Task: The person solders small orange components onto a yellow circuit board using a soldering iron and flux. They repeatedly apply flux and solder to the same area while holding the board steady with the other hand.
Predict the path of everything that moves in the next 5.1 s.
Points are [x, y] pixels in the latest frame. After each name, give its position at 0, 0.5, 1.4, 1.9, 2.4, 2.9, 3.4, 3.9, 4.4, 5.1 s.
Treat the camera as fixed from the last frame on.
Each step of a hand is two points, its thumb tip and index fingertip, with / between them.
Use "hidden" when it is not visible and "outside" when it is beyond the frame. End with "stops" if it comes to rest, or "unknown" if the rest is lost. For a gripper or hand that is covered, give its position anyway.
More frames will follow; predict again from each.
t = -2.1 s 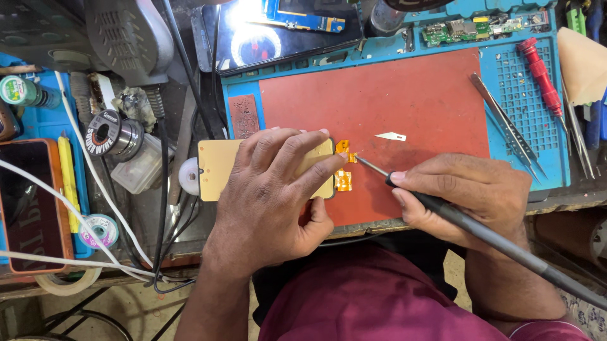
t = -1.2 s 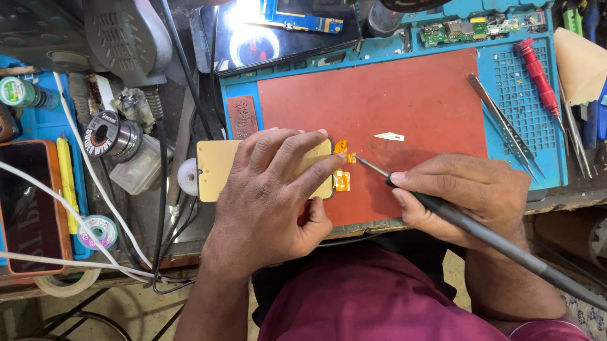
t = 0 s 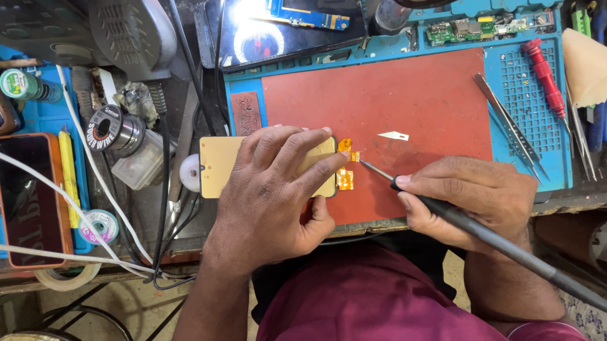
black soldering iron: [478, 229] [482, 232] [502, 169] [497, 162] [503, 156] [501, 158] [499, 159] [503, 159] stops
left hand: [317, 201]/[344, 156] [317, 202]/[345, 155] [320, 202]/[344, 170] [337, 196]/[344, 170] stops
right hand: [404, 193]/[406, 174] [410, 196]/[415, 175] [426, 166]/[430, 155] [421, 166]/[423, 150] [424, 161]/[426, 147] [424, 164]/[426, 149] [423, 164]/[425, 149] [426, 161]/[426, 147] stops

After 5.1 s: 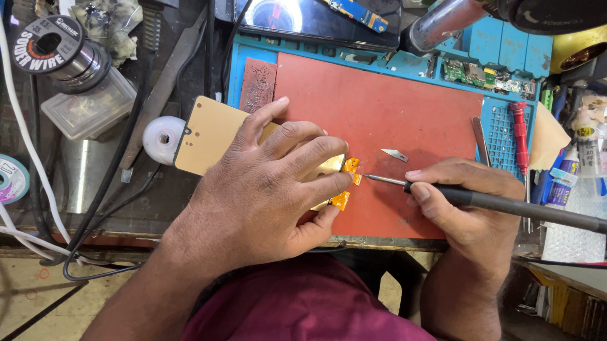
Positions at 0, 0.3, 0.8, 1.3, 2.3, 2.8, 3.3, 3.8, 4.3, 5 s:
black soldering iron: [487, 201] [486, 203] [487, 204] [488, 205] [489, 205] [487, 208] [488, 208] [469, 271] [466, 269] [463, 259]
right hand: [415, 188]/[417, 174] [415, 189]/[417, 175] [413, 190]/[416, 176] [415, 190]/[416, 178] [414, 192]/[416, 178] [413, 192]/[415, 178] [413, 195]/[416, 179] [396, 225]/[406, 208] [393, 223]/[403, 205] [394, 220]/[404, 200]

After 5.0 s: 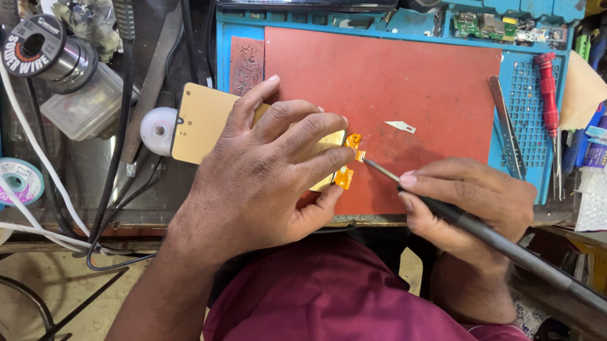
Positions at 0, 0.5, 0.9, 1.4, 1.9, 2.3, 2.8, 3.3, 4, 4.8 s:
black soldering iron: [479, 230] [479, 227] [480, 222] [480, 219] [482, 216] [483, 214] [484, 211] stops

